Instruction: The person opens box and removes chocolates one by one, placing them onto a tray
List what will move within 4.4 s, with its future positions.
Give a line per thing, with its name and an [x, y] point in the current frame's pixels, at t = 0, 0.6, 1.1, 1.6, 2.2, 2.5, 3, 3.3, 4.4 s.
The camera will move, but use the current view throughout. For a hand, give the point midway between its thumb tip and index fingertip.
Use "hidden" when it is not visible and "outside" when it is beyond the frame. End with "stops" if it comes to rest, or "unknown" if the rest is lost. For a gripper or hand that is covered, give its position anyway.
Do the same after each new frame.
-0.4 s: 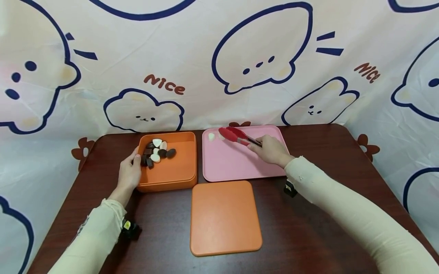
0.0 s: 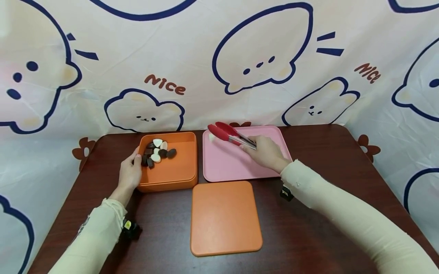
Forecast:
red-tipped metal tongs: [235, 138] [222, 139] [209, 143] [198, 152] [187, 161] [184, 161] [182, 159] [180, 159] [178, 157]
right hand: [239, 148] [225, 145] [212, 148] [202, 160] [192, 166] [190, 167] [186, 164] [184, 162] [183, 156]

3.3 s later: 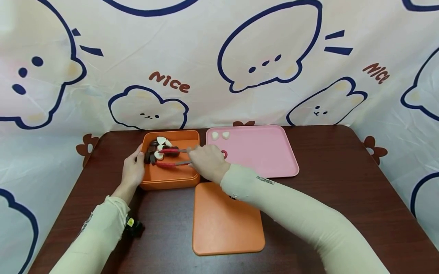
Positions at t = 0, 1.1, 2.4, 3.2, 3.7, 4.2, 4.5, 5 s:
red-tipped metal tongs: [183, 157] [181, 155] [192, 157] [203, 158] [218, 158] [235, 153] [245, 152] [255, 146]
white heart-shaped chocolate: [159, 155] [159, 154] [160, 149] [172, 147] [185, 144] [206, 139] [219, 136] [231, 132]
right hand: [187, 160] [186, 154] [193, 162] [208, 165] [221, 166] [239, 162] [248, 162] [259, 156]

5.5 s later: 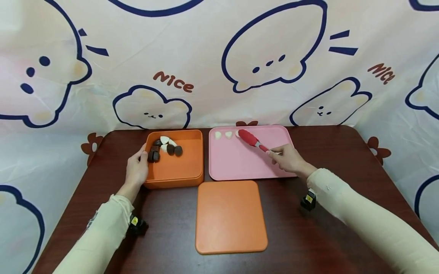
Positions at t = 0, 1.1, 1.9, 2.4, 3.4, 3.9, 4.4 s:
red-tipped metal tongs: [261, 146] [262, 141] [252, 141] [240, 141] [215, 146] [208, 146] [200, 145]
right hand: [263, 154] [263, 153] [253, 152] [242, 152] [219, 154] [214, 156] [205, 155]

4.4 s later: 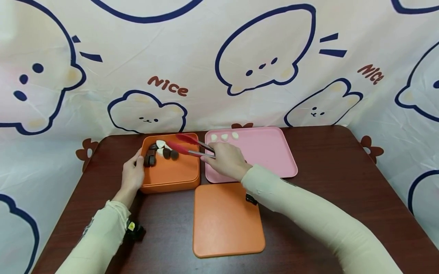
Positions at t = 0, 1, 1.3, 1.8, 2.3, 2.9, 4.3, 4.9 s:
red-tipped metal tongs: [196, 148] [193, 147] [189, 149] [185, 151] [185, 150] [187, 154] [198, 155] [209, 154]
white chocolate piece: [167, 147] [167, 147] [167, 147] [167, 147] [166, 146] [163, 148] [171, 144] [181, 141]
right hand: [201, 158] [195, 154] [192, 156] [188, 159] [189, 157] [192, 161] [203, 163] [214, 159]

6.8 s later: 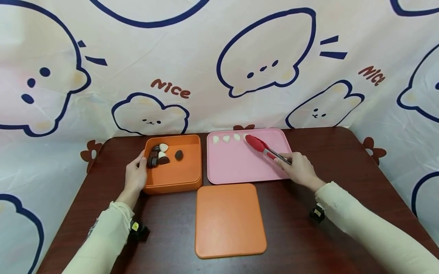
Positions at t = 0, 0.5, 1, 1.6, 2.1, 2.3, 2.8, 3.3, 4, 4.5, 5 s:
red-tipped metal tongs: [269, 151] [265, 149] [269, 148] [269, 145] [260, 145] [252, 146] [229, 151] [208, 152] [193, 150] [190, 153] [187, 157]
right hand: [272, 159] [268, 158] [271, 154] [272, 152] [261, 152] [254, 155] [232, 161] [213, 161] [196, 155] [193, 158] [191, 163]

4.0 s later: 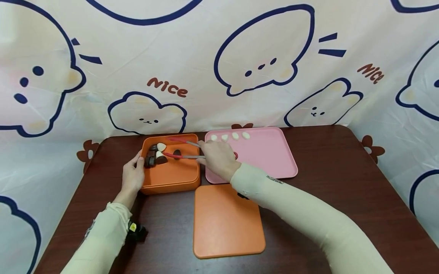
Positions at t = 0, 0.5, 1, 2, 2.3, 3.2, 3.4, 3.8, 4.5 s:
red-tipped metal tongs: [191, 149] [188, 152] [185, 157] [181, 158] [182, 158] [188, 157] [188, 157] [192, 155] [201, 151]
white chocolate piece: [159, 154] [159, 154] [159, 154] [159, 155] [159, 155] [160, 151] [161, 149] [163, 147] [173, 142]
right hand: [194, 154] [190, 157] [189, 163] [186, 165] [187, 166] [192, 163] [192, 161] [196, 160] [210, 160]

